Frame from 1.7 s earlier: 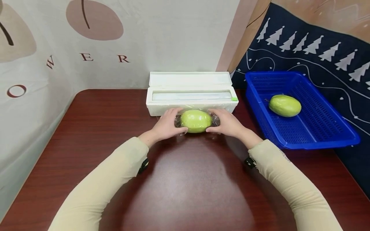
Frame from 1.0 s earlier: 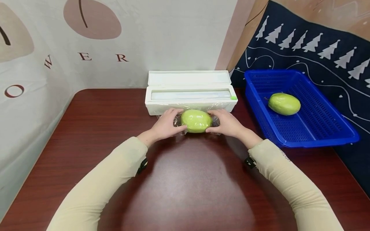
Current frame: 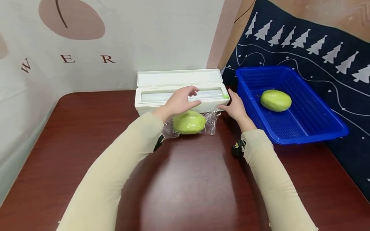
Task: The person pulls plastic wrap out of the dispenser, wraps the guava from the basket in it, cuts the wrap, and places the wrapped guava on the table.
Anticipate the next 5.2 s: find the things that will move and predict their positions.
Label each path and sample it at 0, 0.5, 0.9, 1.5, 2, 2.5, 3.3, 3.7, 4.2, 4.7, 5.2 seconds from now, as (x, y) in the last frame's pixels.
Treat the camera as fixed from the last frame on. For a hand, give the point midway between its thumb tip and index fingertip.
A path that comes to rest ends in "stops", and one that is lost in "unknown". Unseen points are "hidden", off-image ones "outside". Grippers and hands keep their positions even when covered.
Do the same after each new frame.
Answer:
green cutter slider: (226, 96) (226, 96) (226, 97) (226, 97) (225, 97) (224, 97) (209, 99) (200, 100) (190, 100) (188, 100) (186, 101)
left hand: (195, 95) (216, 94) (221, 97) (220, 97) (218, 97) (215, 97) (202, 99) (194, 100) (183, 101) (181, 101) (179, 101)

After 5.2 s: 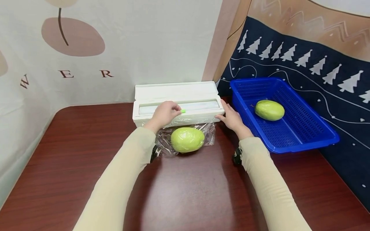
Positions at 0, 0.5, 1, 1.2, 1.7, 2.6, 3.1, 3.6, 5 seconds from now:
green cutter slider: (183, 111) (167, 112) (158, 113) (150, 114) (137, 114) stops
left hand: (176, 112) (160, 113) (150, 114) (143, 114) (128, 115) (140, 126) (143, 123) (148, 124) (157, 124)

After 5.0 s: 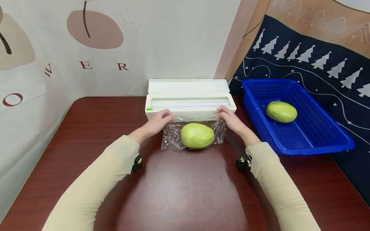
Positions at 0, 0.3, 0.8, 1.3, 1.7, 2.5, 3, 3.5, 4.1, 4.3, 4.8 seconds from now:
green guava: (198, 135) (197, 136) (198, 134) (198, 132) (197, 131) (198, 129) (196, 128) stops
left hand: (169, 119) (172, 124) (170, 117) (173, 117) (174, 127) (191, 127) (189, 126) (188, 127) (186, 128) stops
right hand: (212, 115) (202, 125) (204, 124) (206, 123) (205, 121) (204, 121) (211, 125) (193, 130) (196, 128) (199, 127) (202, 136)

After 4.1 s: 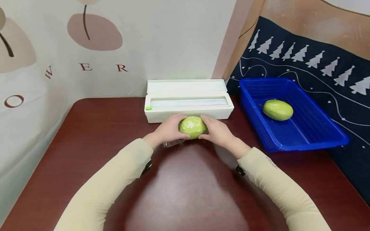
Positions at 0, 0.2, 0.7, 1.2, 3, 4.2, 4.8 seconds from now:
green guava: (193, 127) (192, 127) (194, 129) (195, 132) (192, 135) stops
left hand: (184, 127) (183, 127) (184, 129) (185, 132) (163, 122) (187, 135) (184, 133)
right hand: (195, 127) (198, 126) (201, 135) (196, 131) (191, 136) (189, 131) (191, 137)

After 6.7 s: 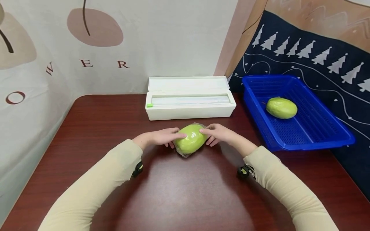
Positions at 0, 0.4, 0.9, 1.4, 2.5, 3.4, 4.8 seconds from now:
green guava: (190, 139) (193, 141) (191, 140) (189, 131) (159, 108) (128, 111) (97, 110)
clear plastic wrap sheet: (190, 140) (193, 141) (191, 140) (189, 131) (159, 108) (128, 110) (98, 110)
white dispenser cutter lid: (190, 99) (190, 99) (190, 99) (190, 99) (190, 99) (190, 99) (188, 92)
left hand: (178, 137) (180, 136) (179, 135) (174, 129) (139, 102) (114, 109) (146, 99)
right hand: (198, 131) (196, 128) (192, 135) (186, 125) (156, 100) (130, 110) (206, 102)

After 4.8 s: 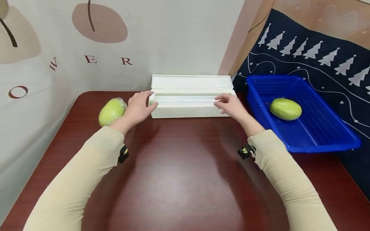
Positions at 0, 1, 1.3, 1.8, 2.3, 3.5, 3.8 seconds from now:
clear plastic wrap from the roll: (193, 100) (194, 100) (195, 98) (195, 97) (194, 96) (196, 90) (196, 88)
left hand: (149, 97) (154, 101) (154, 99) (153, 95) (153, 93) (151, 83) (150, 78)
right hand: (210, 101) (226, 100) (227, 96) (227, 94) (226, 92) (232, 84) (236, 81)

